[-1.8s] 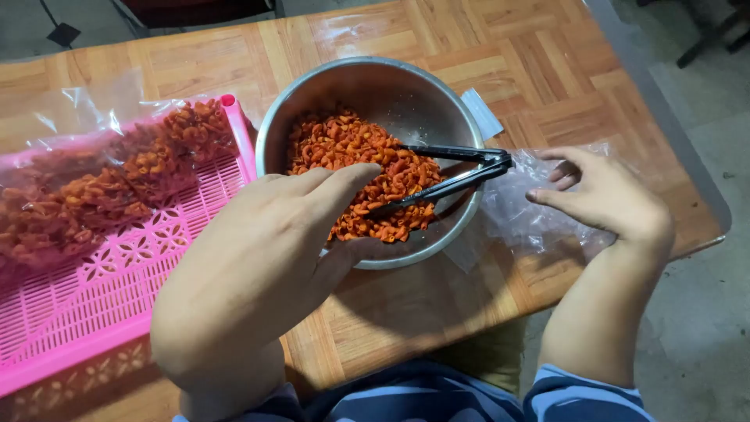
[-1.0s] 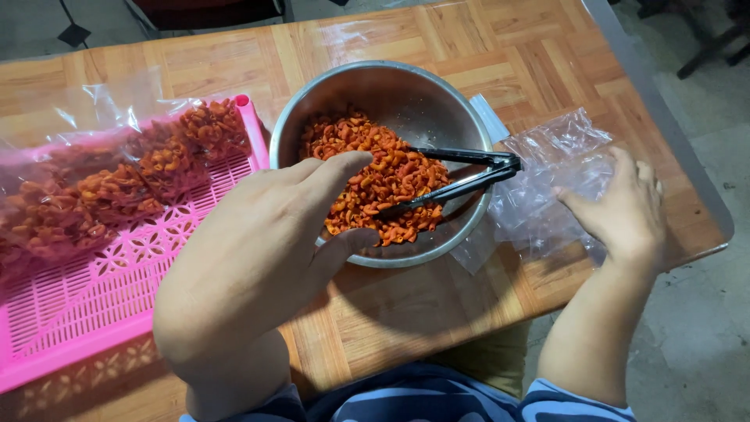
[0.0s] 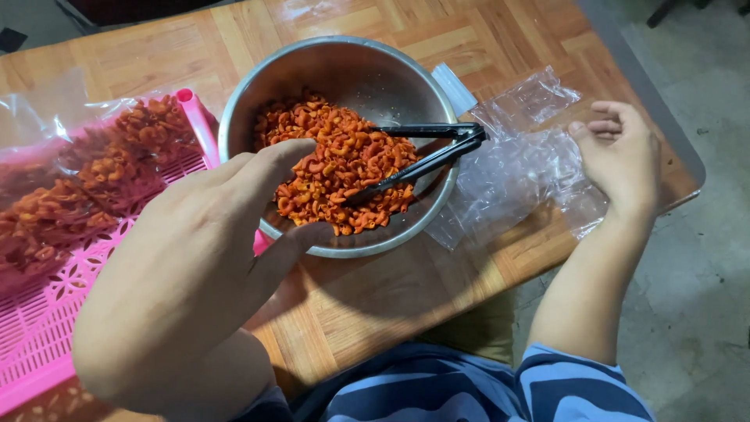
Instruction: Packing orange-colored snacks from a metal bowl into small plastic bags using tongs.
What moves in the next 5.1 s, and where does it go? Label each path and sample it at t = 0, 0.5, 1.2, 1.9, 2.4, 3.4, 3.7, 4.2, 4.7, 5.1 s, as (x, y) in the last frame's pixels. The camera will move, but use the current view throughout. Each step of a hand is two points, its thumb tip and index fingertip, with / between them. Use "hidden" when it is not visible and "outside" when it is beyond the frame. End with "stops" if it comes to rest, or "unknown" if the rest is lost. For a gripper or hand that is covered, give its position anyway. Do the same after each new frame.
small clear plastic bag: (560, 162) (559, 159) (353, 139) (296, 97) (251, 63) (161, 58) (207, 92) (276, 149) (252, 129) (264, 125)
left hand: (323, 242)/(309, 146) (317, 233)/(304, 146) (398, 156)/(391, 117) (323, 65)/(304, 32) (160, 3)/(178, 3) outside outside (285, 121)/(293, 120) (258, 105)/(250, 113) (270, 112)/(258, 111)
right hand: (575, 127)/(592, 111) (567, 139)/(578, 119) (385, 130)/(396, 98) (338, 48)/outside (299, 105)/(305, 105) (339, 64)/(348, 69) (341, 69)/(347, 69) (312, 122)/(317, 114) (321, 111)/(333, 79) (315, 112)/(323, 90)

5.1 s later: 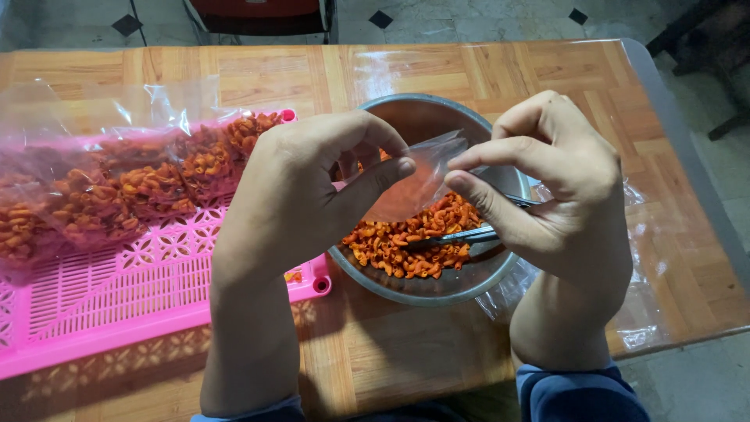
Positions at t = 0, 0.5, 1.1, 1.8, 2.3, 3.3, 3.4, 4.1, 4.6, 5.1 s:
small clear plastic bag: (404, 179) (408, 183) (407, 167) (455, 133) (449, 132) (443, 122) (437, 120) (377, 106) (363, 104) (354, 98)
left hand: (408, 167)/(399, 164) (406, 164)/(396, 168) (401, 155)/(404, 122) (408, 165)/(425, 88) (409, 162)/(429, 81) (393, 156)/(417, 86) (389, 140)/(408, 81) (346, 143)/(339, 78) (340, 130)/(321, 80) (320, 136)/(311, 82)
right hand: (445, 176)/(457, 160) (445, 179)/(460, 175) (453, 173)/(455, 164) (498, 146)/(511, 126) (500, 156)/(520, 99) (478, 194)/(488, 144) (479, 194)/(488, 141) (657, 136)/(661, 124) (505, 144)/(505, 102) (469, 241)/(457, 175)

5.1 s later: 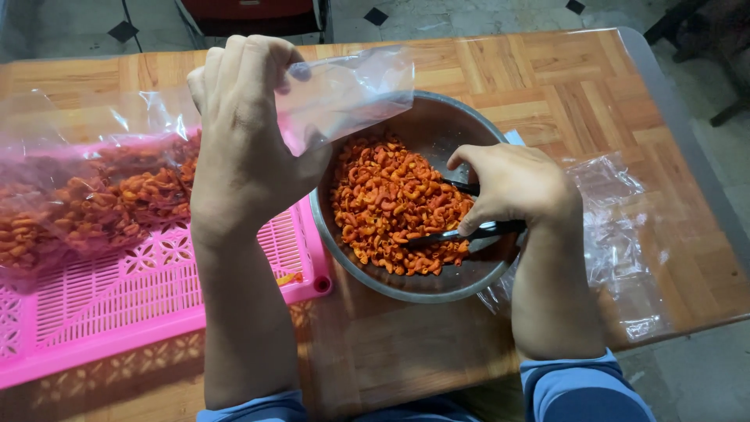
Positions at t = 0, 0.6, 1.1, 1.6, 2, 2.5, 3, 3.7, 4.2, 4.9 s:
black tongs: (480, 217) (472, 206) (475, 199) (477, 192) (445, 180) (419, 173) (417, 172) (412, 175) stops
left hand: (310, 135)/(297, 82) (301, 138)/(289, 78) (298, 128)/(286, 79) (289, 132)/(283, 81) (290, 130)/(284, 79) (292, 131)/(285, 78) (291, 132)/(287, 81) (293, 131)/(286, 79) stops
right hand: (465, 235)/(452, 169) (474, 231)/(456, 154) (476, 219)/(462, 148) (476, 221)/(468, 138) (450, 189)/(455, 102) (396, 201)/(414, 141) (390, 203)/(425, 140) (387, 195)/(419, 146) stops

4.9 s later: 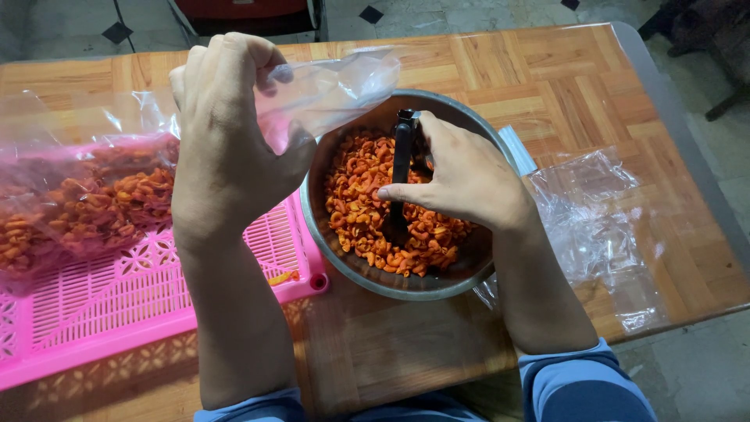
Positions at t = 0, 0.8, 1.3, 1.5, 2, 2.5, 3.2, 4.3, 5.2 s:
small clear plastic bag: (325, 95) (322, 97) (319, 98) (318, 99) (315, 99) (317, 101) (320, 100) (369, 163) (345, 205)
black tongs: (402, 171) (470, 139) (458, 147) (454, 150) (474, 116) (464, 104) (457, 110) (558, 87) (561, 124)
left hand: (289, 131)/(279, 79) (270, 139)/(269, 86) (276, 137)/(269, 87) (274, 138)/(267, 88) (272, 138)/(265, 88) (272, 143)/(267, 91) (270, 144)/(268, 90) (348, 213)/(336, 164) (345, 228)/(309, 199)
right hand: (377, 195)/(413, 142) (443, 145)/(460, 96) (440, 205)/(432, 127) (444, 212)/(426, 130) (438, 170)/(451, 97) (429, 138)/(458, 89) (426, 149)/(444, 107) (512, 83)/(559, 90) (568, 139)/(626, 65)

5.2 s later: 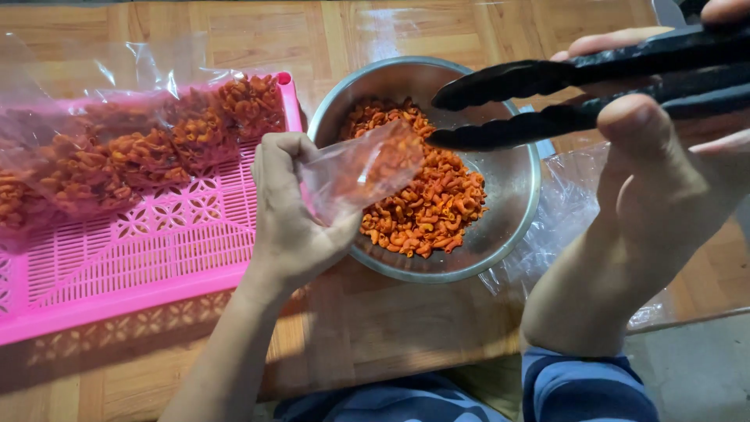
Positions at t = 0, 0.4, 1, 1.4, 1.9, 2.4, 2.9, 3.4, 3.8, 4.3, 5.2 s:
small clear plastic bag: (355, 171) (320, 173) (310, 168) (309, 169) (311, 168) (322, 178) (319, 186) (310, 179) (320, 184) (320, 182) (314, 182)
black tongs: (609, 88) (513, 61) (449, 97) (457, 95) (523, 67) (531, 109) (531, 107) (456, 94) (439, 100) (473, 87) (526, 117)
left hand: (353, 197)/(317, 162) (313, 198)/(276, 171) (303, 194)/(272, 169) (303, 194)/(272, 171) (305, 197)/(278, 171) (319, 207)/(291, 177) (316, 208)/(291, 174) (306, 204)/(275, 172) (314, 204)/(282, 177) (314, 204)/(285, 176) (318, 205)/(276, 181)
right hand: (616, 106)/(702, 17) (467, 89)/(512, 32) (407, 157)/(416, 96) (417, 147)/(431, 95) (469, 98)/(521, 38) (497, 143)/(583, 65) (489, 144)/(576, 56) (410, 165)/(421, 82) (402, 163)/(415, 103) (421, 138)/(448, 77) (436, 156)/(501, 90)

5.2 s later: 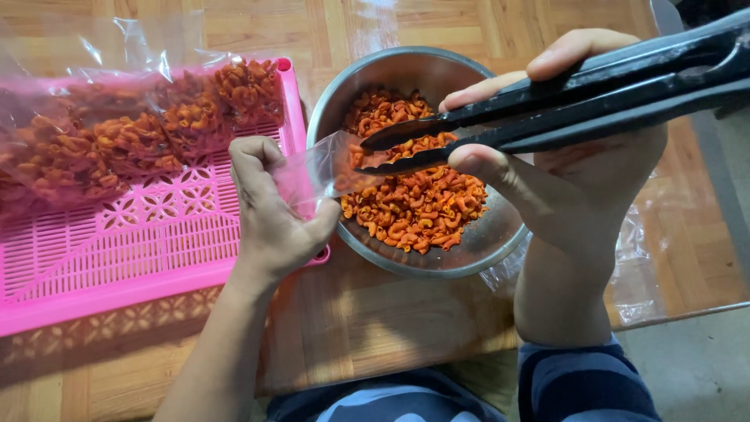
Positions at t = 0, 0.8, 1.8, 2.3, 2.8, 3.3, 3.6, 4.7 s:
black tongs: (557, 108) (544, 120) (449, 87) (470, 82) (468, 82) stops
right hand: (456, 147)/(532, 78) (429, 171)/(515, 86) (398, 146)/(412, 94) (418, 139)/(439, 82) (411, 141)/(432, 85) (411, 144)/(427, 88) stops

